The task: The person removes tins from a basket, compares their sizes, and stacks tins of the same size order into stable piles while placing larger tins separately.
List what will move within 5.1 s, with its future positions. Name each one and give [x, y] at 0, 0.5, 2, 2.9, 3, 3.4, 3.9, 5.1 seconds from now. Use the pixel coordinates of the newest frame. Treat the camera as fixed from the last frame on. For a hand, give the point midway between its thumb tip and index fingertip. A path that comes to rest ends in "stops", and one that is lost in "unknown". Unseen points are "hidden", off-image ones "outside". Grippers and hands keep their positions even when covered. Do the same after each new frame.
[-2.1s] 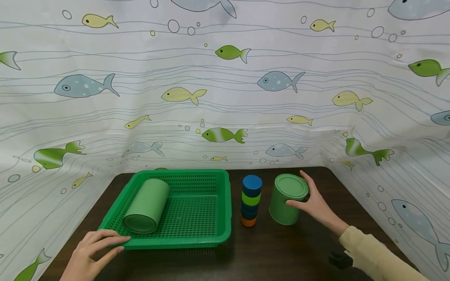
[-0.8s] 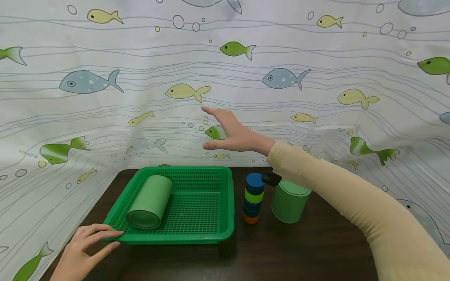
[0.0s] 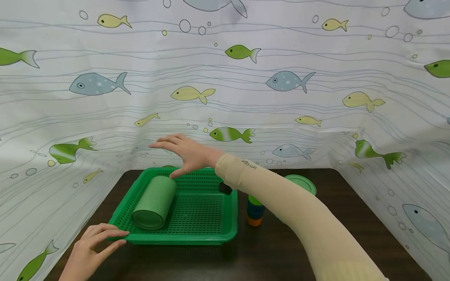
green tin with lid: [155, 202] [155, 202] [158, 203] [162, 202] [162, 203] [162, 202] [163, 197] [193, 138]
right hand: [153, 162] [149, 194] [144, 221] [147, 222] [148, 222] [146, 220] [147, 203] [189, 119]

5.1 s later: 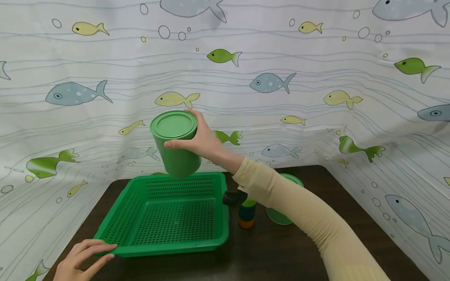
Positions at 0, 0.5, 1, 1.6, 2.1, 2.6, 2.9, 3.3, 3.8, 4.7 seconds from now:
green tin with lid: [176, 144] [213, 138] [248, 137] [287, 138] [311, 143] [322, 151] [326, 159] [324, 171] [322, 183] [318, 195]
right hand: [172, 125] [211, 118] [249, 118] [291, 118] [319, 126] [331, 137] [333, 145] [331, 160] [325, 171] [322, 183]

